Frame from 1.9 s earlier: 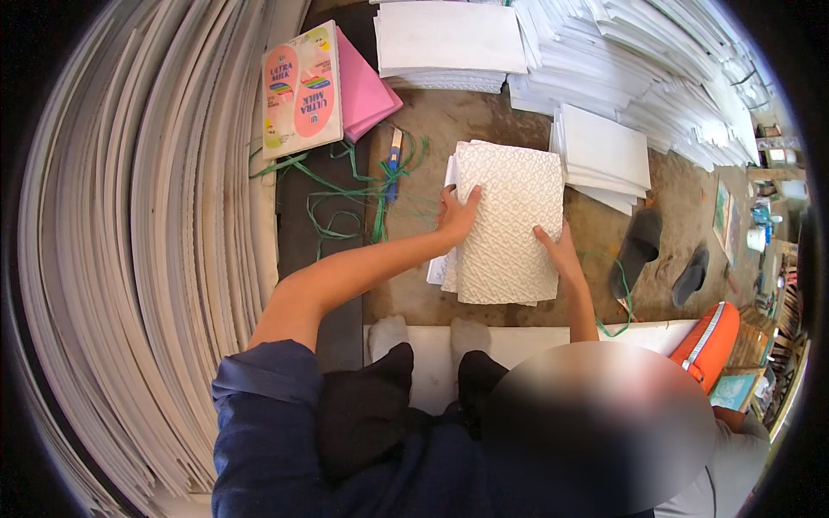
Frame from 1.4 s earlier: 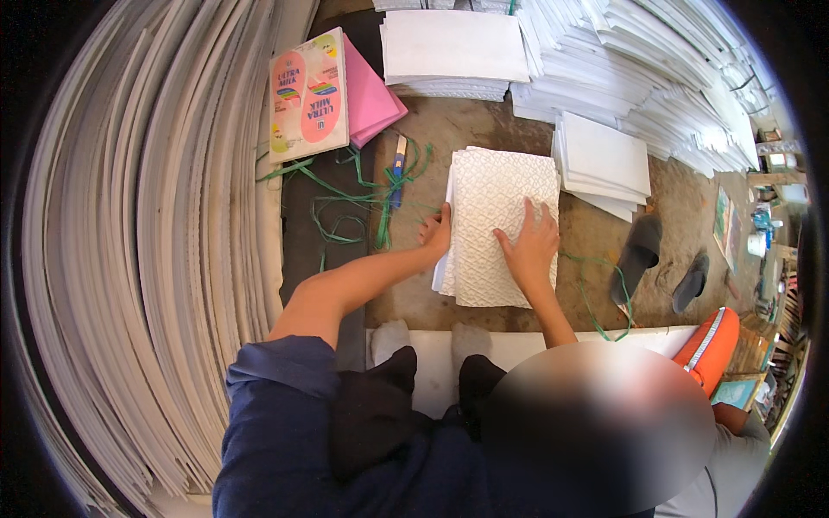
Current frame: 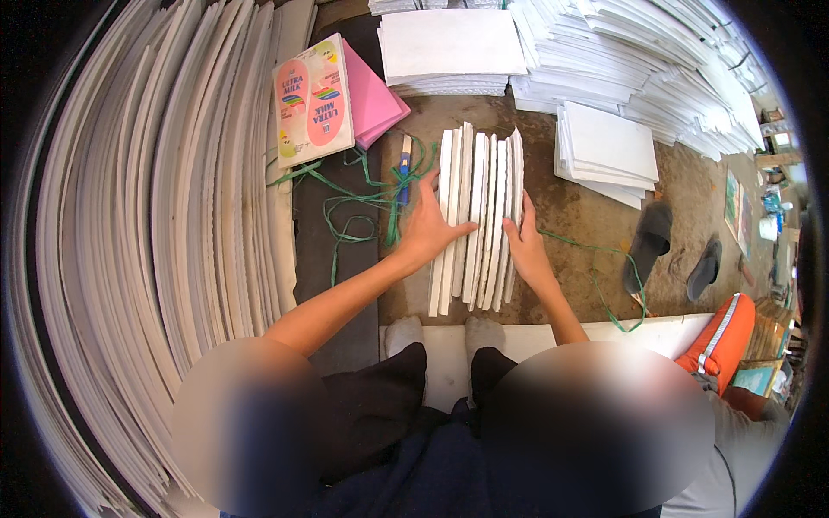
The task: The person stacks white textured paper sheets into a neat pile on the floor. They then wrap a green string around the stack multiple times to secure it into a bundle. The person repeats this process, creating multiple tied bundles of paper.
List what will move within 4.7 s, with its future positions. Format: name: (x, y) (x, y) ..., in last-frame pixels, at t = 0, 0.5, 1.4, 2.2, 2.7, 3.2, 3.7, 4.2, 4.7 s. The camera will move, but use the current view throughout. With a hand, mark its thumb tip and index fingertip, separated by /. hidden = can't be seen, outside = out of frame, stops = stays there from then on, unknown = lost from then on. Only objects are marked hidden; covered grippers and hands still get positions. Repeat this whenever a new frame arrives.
stack of white textured sheets: (478, 218) (477, 220) (463, 217) (479, 213) (503, 207) (481, 218) (488, 227) (486, 230) (482, 221)
left hand: (473, 226)/(434, 170) (467, 222)/(431, 160) (456, 209)/(413, 167) (414, 228)/(431, 221) (434, 203)/(449, 206) (398, 220)/(406, 194) (427, 287)/(423, 210) (431, 281)/(436, 231) (433, 283)/(405, 208)
right hand: (506, 219)/(526, 192) (493, 224)/(534, 191) (476, 226)/(516, 184) (517, 223)/(539, 181) (568, 218)/(558, 201) (524, 278)/(550, 206) (515, 288)/(516, 241) (547, 290)/(548, 202) (568, 197)/(538, 181)

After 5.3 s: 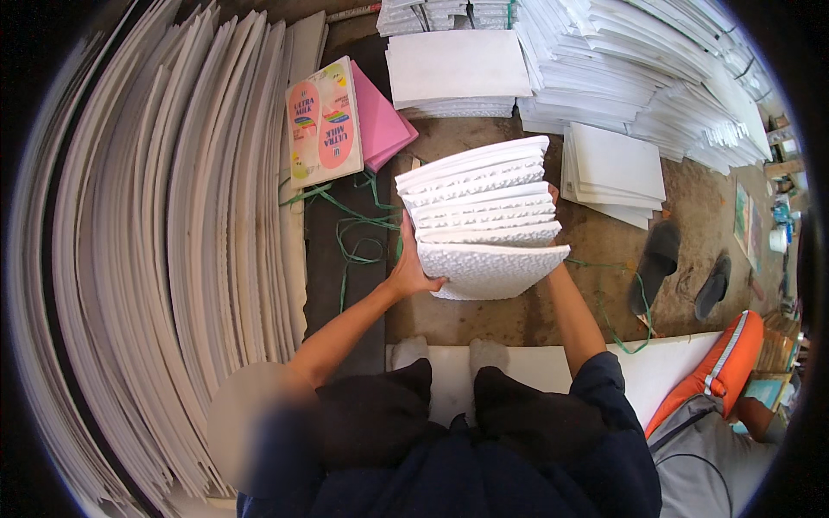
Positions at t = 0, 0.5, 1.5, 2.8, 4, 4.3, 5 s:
stack of white textured sheets: (482, 220) (491, 253) (510, 244) (510, 244) hidden hidden hidden
white textured sheets (first batch): (457, 66) (457, 66) (457, 66) (510, 178) (510, 245) stops
white textured sheets (second batch): hidden hidden hidden (443, 58) (443, 58) (457, 59) (423, 29)
left hand: (447, 281)/(403, 213) (443, 216)/(445, 211) (442, 172)/(422, 156) (434, 241)/(422, 186) (467, 194)/(447, 165) (424, 89)/(433, 66) (391, 77)/(388, 75)
right hand: (552, 183)/(519, 183) (558, 219)/(533, 219) (577, 212)/(585, 204) (567, 180)/(560, 155) (544, 223)/(570, 194) (525, 222)/(541, 191) (528, 217)/(543, 188)

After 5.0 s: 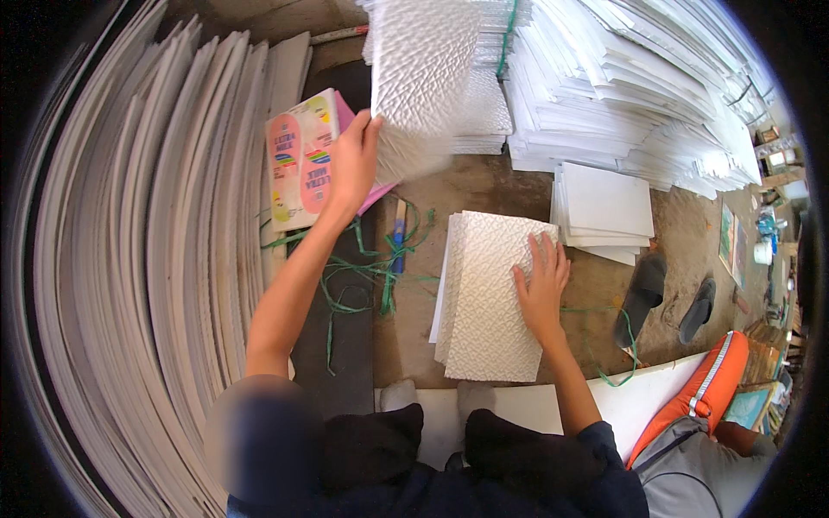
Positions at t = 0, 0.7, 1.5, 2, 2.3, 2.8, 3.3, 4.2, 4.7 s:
white textured sheets (second batch): (420, 78) (504, 299) (496, 291) (496, 291) (496, 291) (496, 291) (496, 291) hidden hidden
white textured sheets (third batch): (477, 106) (477, 106) (477, 106) (444, 102) (438, 94) (446, 99) (428, 109) (517, 306) (505, 299)
left hand: (380, 124)/(376, 119) (481, 293)/(448, 260) (406, 150)/(384, 135) (407, 111)/(397, 117) (394, 104)/(374, 102) (409, 113)/(380, 115) (407, 142)/(398, 144) (496, 297)/(458, 241) (486, 307)/(449, 257)
right hand: (518, 268)/(534, 239) (528, 289)/(551, 264) (495, 280)/(529, 242) (497, 279)/(527, 241) (496, 273)/(526, 237) (495, 280)/(525, 243) (502, 271)/(534, 238) (562, 295)/(578, 259) (525, 275)/(562, 242)

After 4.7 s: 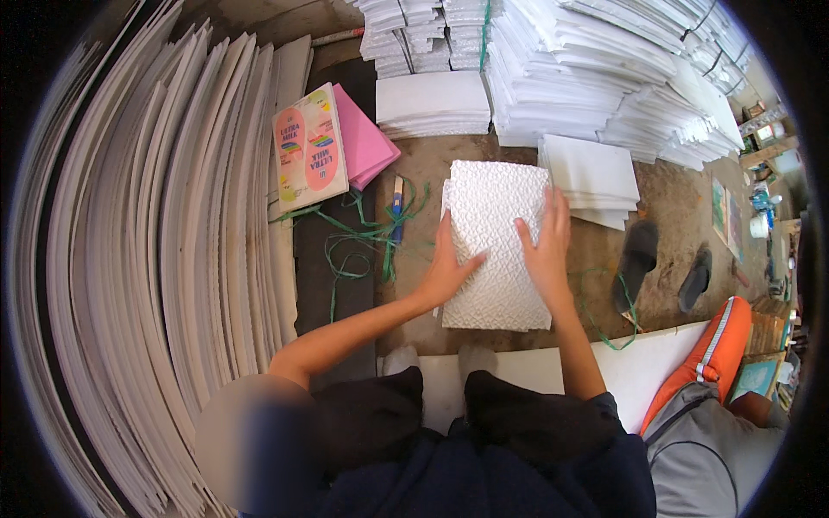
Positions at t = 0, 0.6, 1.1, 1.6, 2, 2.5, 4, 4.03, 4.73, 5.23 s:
smooth white sheet: (431, 96) (431, 96) (440, 101) (440, 97) (407, 83) (525, 200) (586, 173) (589, 175) (600, 172) (600, 172)
white embossed sheet: hidden hidden hidden hidden (448, 90) (448, 90) (428, 101) (433, 102) (431, 85) (439, 115)
left hand: (481, 259)/(445, 214) (440, 208)/(417, 181) (407, 120)/(381, 117) (403, 106)/(392, 108) (396, 116)/(399, 116) (461, 219)/(471, 201) (388, 118)/(385, 129) (392, 116)/(389, 127) (394, 99)/(392, 106) (417, 210)/(410, 173)
right hand: (515, 224)/(546, 193) (482, 210)/(503, 175) (492, 228)/(510, 189) (490, 224)/(508, 186) (490, 218)/(508, 184) (557, 201)/(559, 183) (602, 198)/(606, 201) (606, 200)/(610, 203) (597, 173)/(602, 162) (499, 116)/(490, 108)

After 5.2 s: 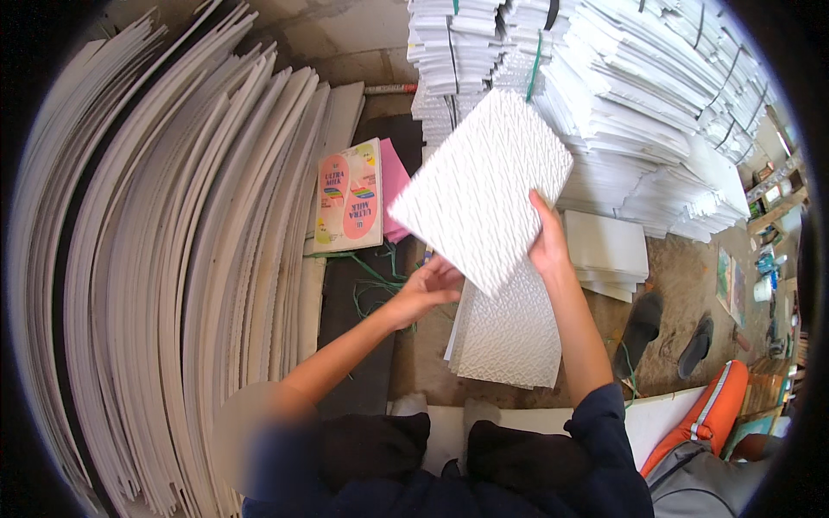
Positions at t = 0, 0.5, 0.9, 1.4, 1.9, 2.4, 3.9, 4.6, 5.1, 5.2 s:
white embossed sheet: (482, 189) (511, 259) (425, 223) (389, 224) (517, 277) (520, 297) hidden hidden hidden hidden
white embossed sheet: hidden hidden (534, 273) (518, 303) hidden hidden hidden hidden hidden hidden
white textured sheets (last batch): hidden (471, 174) (471, 174) (471, 174) (471, 174) (471, 174) (555, 247) (522, 300) (513, 305) (518, 307)
left hand: (453, 272)/(450, 237) (468, 254)/(478, 248) (376, 231)/(382, 225) (341, 234)/(352, 230) (472, 258)/(476, 254) (445, 204)/(436, 200) (456, 279)/(466, 270) (501, 268)/(483, 237) (453, 297)/(472, 300) (452, 295)/(466, 291)
right hand: (532, 196)/(524, 186) (557, 261)/(556, 241) (580, 275)/(580, 263) (553, 295)/(574, 278) (562, 274)/(579, 253) (521, 288)/(541, 253) (600, 270)/(609, 244) (569, 277)/(578, 264) (573, 319)/(544, 315) (579, 319)/(552, 314)

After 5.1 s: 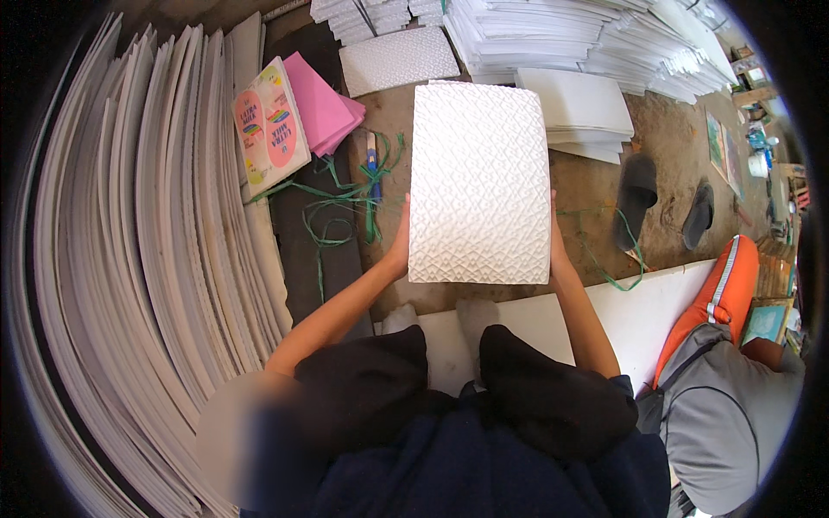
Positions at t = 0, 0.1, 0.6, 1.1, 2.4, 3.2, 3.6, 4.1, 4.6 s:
green string: (609, 218) (609, 218) (615, 223) (603, 218) (481, 106) (473, 125) (479, 135) (471, 156) (478, 169)
left hand: (405, 193)/(432, 190) (402, 191)/(422, 182) (409, 205)/(407, 196) (410, 184)/(407, 162) (451, 101)/(450, 118) (490, 96)/(481, 113) (427, 95)/(442, 107) (418, 210)/(417, 221) (423, 226)/(426, 237)
right hand: (556, 190)/(521, 190) (562, 189)/(529, 187) (555, 211)/(557, 197) (544, 218)/(541, 202) (502, 112)/(469, 95) (487, 130)/(480, 125) (544, 83)/(525, 88) (609, 54)/(601, 51) (639, 98)/(652, 99)

